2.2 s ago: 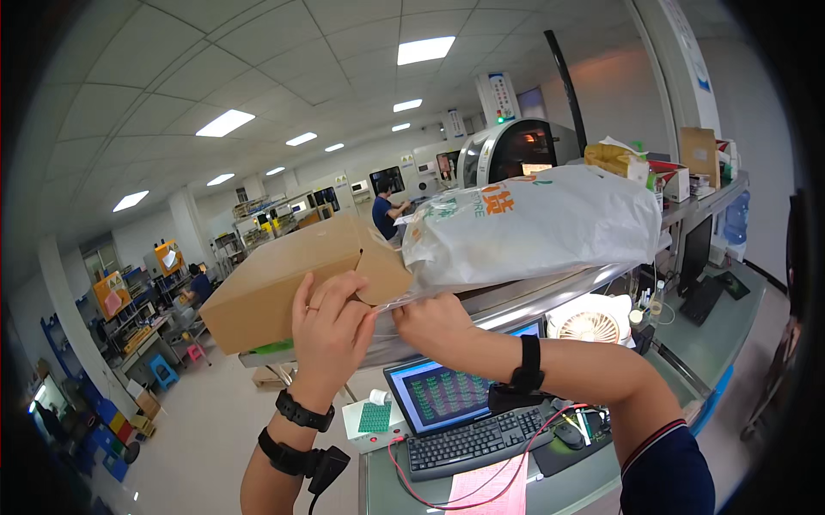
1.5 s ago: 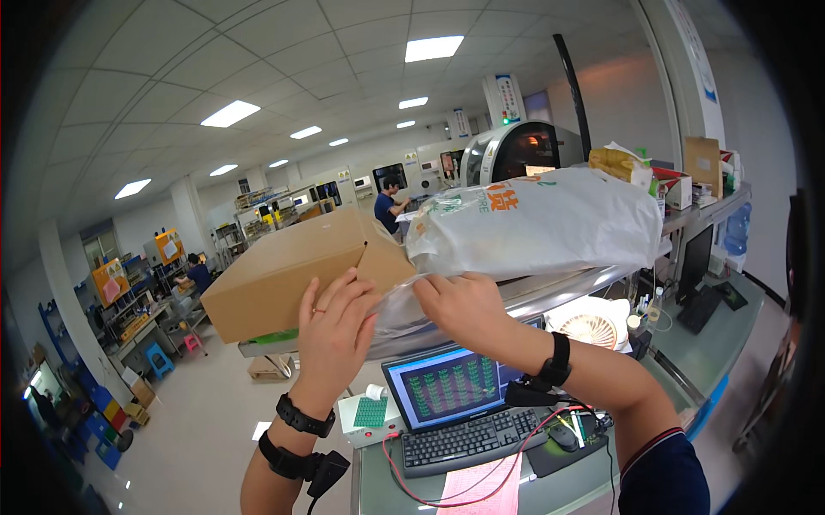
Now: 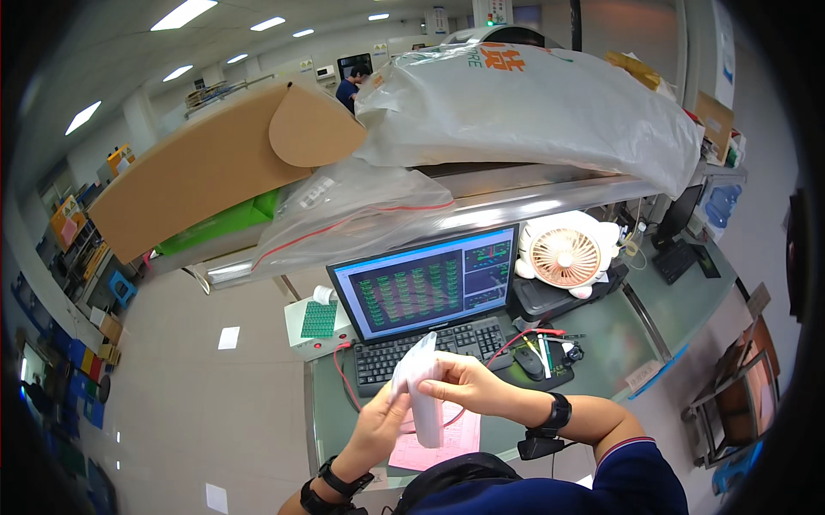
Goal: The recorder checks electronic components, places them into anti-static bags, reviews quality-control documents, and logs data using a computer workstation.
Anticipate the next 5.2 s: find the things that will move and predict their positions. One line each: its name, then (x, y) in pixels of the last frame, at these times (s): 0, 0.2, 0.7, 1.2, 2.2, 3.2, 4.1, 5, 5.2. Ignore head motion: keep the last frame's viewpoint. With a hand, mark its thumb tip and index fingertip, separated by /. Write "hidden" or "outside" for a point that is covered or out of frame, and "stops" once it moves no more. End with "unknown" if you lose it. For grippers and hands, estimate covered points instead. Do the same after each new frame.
bunch of small clear plastic bags: (420, 386) (424, 381) (406, 370) (409, 370) (420, 368) hidden (384, 399) (349, 421) (359, 414)
round black stamp with clear handle: hidden hidden hidden hidden hidden (671, 124) (621, 336) (517, 412) (515, 412)
left hand: (408, 399)/(400, 364) (400, 391)/(379, 350) (413, 395)/(413, 374) (407, 387)/(417, 369) (374, 382)/(370, 385) (350, 401)/(346, 392) (369, 413)/(368, 403) (326, 431)/(329, 424) (329, 425)/(330, 418)
right hand: (421, 391)/(410, 379) (427, 369)/(422, 363) (420, 370)/(412, 365) (416, 378)/(420, 361) (474, 345)/(471, 328) (671, 131)/(674, 126) (618, 338)/(620, 318) (517, 420)/(518, 399) (584, 351)/(586, 339)

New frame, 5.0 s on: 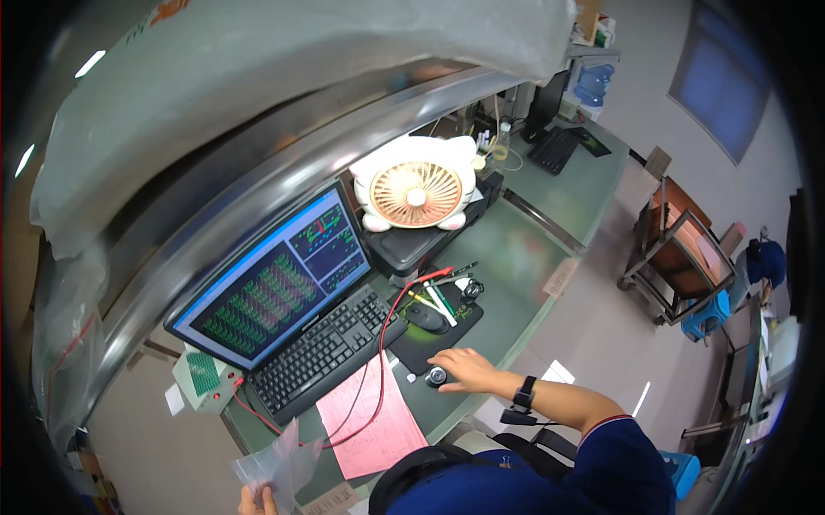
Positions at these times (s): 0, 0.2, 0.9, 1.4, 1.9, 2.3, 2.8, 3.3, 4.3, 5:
bunch of small clear plastic bags: (277, 470) (279, 457) (311, 477) (407, 502) (426, 503) hidden hidden hidden (375, 463) (394, 417)
left hand: (265, 490)/(263, 482) (262, 485)/(259, 476) (347, 494)/(335, 492) (428, 512)/outside (453, 508)/(447, 513) (454, 507)/(447, 512) (456, 514)/outside outside (367, 430)/(361, 425) (394, 409)/(395, 397)
right hand: (443, 382)/(433, 361) (480, 290)/(477, 276) (444, 106)/(443, 105) (444, 124)/(445, 125) (450, 128)/(450, 130) (450, 131)/(450, 133) (444, 134)/(445, 136) (436, 131)/(435, 133) (495, 187)/(487, 185) (441, 384)/(433, 370)

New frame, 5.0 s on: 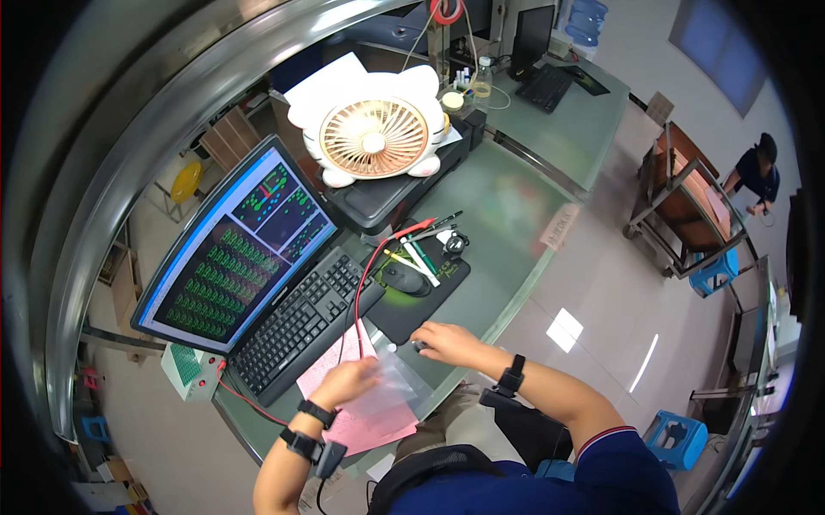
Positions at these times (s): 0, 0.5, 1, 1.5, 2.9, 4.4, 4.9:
bunch of small clear plastic bags: (389, 384) (430, 353) (425, 340) (443, 332) (420, 329) stops
round black stamp with clear handle: (420, 345) (430, 300) (450, 341) (456, 326) (416, 321) stops
left hand: (376, 383)/(377, 369) (412, 335)/(408, 321) (406, 332)/(408, 326) (427, 322)/(427, 312) outside (371, 491)/(369, 486) (361, 490)/(365, 484)
right hand: (426, 353)/(416, 338) (439, 313)/(435, 290) (456, 349)/(448, 329) (469, 337)/(465, 314) (560, 393)/(574, 389) (503, 366)/(497, 363) (507, 357)/(499, 352)

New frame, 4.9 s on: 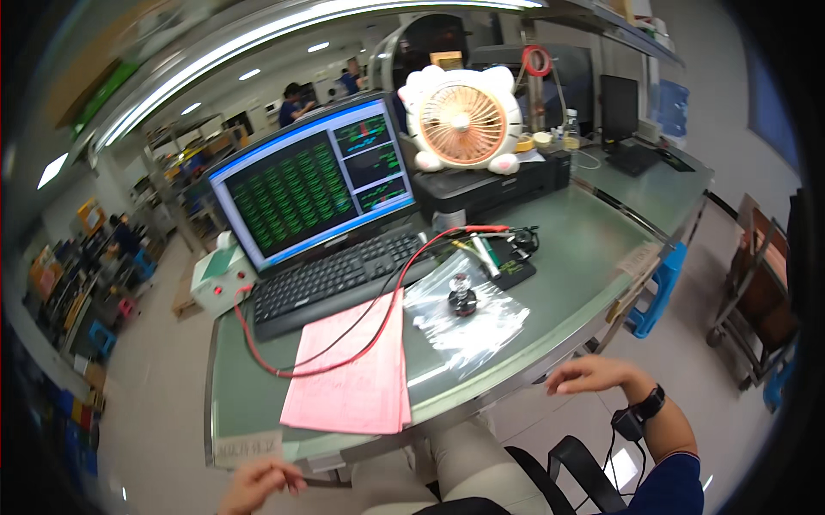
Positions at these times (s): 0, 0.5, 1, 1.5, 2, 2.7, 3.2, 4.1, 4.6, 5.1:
stack of pink paper forms: (348, 367) (348, 367) (348, 367) (348, 367) (348, 367) (348, 367) (348, 375) (352, 416) (352, 438) (299, 351)
left hand: (282, 468)/(295, 473) (245, 281)/(257, 284) (235, 324)/(240, 324) (227, 336)/(234, 336) (230, 333)/(240, 335) outside/(389, 512) outside/(417, 506) (334, 503)/(374, 497) (306, 476)/(309, 458) (250, 358)/(257, 339)
right hand: (558, 390)/(550, 388) (520, 119)/(511, 123) (504, 175)/(516, 163) (497, 178)/(511, 163) (487, 176)/(504, 163) (471, 196)/(470, 183) (409, 439)/(373, 410) (433, 433)/(394, 436) (456, 433)/(424, 420) (493, 307)/(488, 292)

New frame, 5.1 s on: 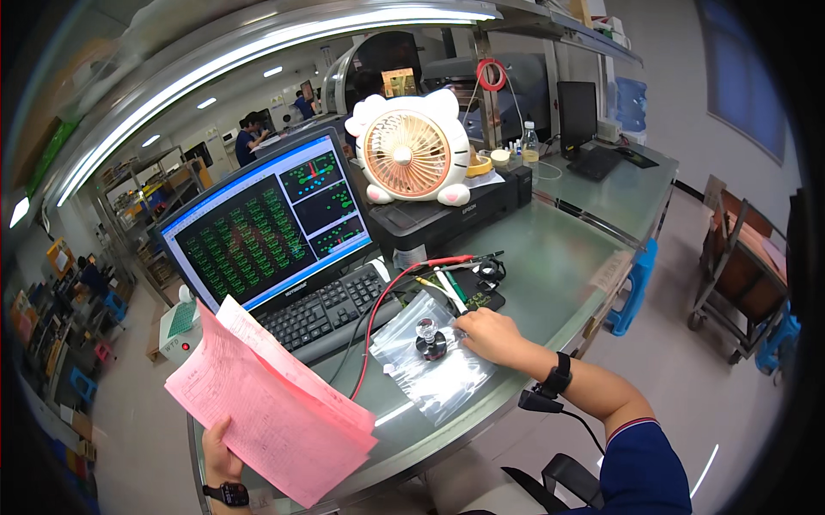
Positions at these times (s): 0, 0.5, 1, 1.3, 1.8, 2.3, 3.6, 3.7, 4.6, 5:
stack of pink paper forms: (273, 402) (314, 395) (323, 397) (318, 396) (319, 393) (317, 389) (321, 397) (321, 397) (321, 398) (317, 429)
single pink paper form: hidden hidden hidden hidden hidden hidden (304, 396) (303, 396) (307, 392) (309, 375)
black computer mouse: hidden (434, 314) (424, 294) (400, 308) stops
left hand: (226, 418)/(230, 397) (265, 397)/(271, 385) (270, 397)/(275, 388) (266, 397)/(271, 387) (268, 395)/(274, 385) (256, 393)/(266, 385) (265, 393)/(274, 383) (264, 392)/(274, 383) (246, 386)/(266, 381) (240, 384)/(264, 378)
right hand: (464, 341)/(458, 326) (426, 325)/(423, 308) (423, 303)/(418, 287) (349, 339)/(342, 298) (337, 363)/(317, 317) (344, 403)/(330, 399) (338, 350)/(342, 349) (338, 349)/(341, 348) (336, 342)/(336, 347) (343, 320)/(337, 308)

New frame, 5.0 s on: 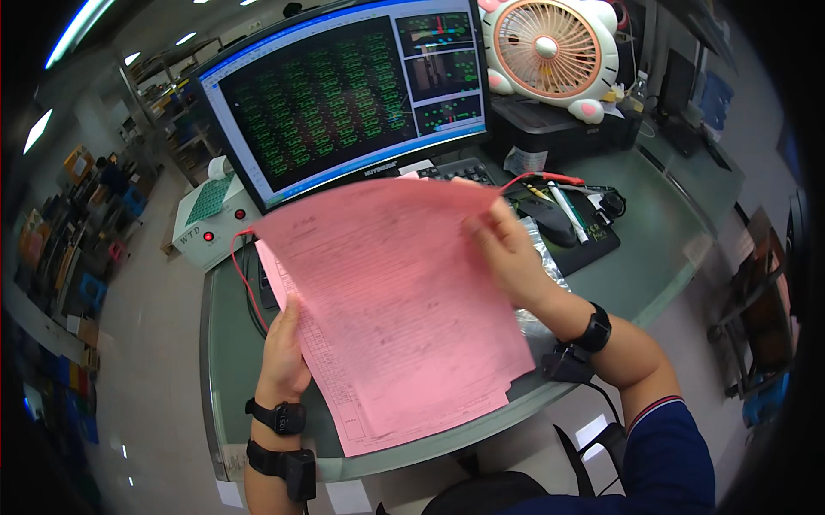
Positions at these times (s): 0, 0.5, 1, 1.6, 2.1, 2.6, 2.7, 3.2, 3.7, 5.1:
stack of pink paper forms: (367, 354) (378, 318) (378, 318) (379, 317) (382, 315) (361, 282) (360, 281) (356, 298) (379, 315) (392, 349)
single pink paper form: (400, 290) (553, 194) (562, 216) (539, 201) (469, 196) (409, 344) (403, 351) (407, 425) (396, 326) (392, 349)
right hand: (469, 219)/(458, 202) (537, 150)/(515, 153) (528, 162)/(508, 165) (516, 166)/(500, 165) (501, 177)/(480, 175) (446, 256)/(436, 252) (443, 267)/(435, 261) (440, 373)/(426, 370) (447, 256)/(446, 258) (414, 285)/(424, 231)

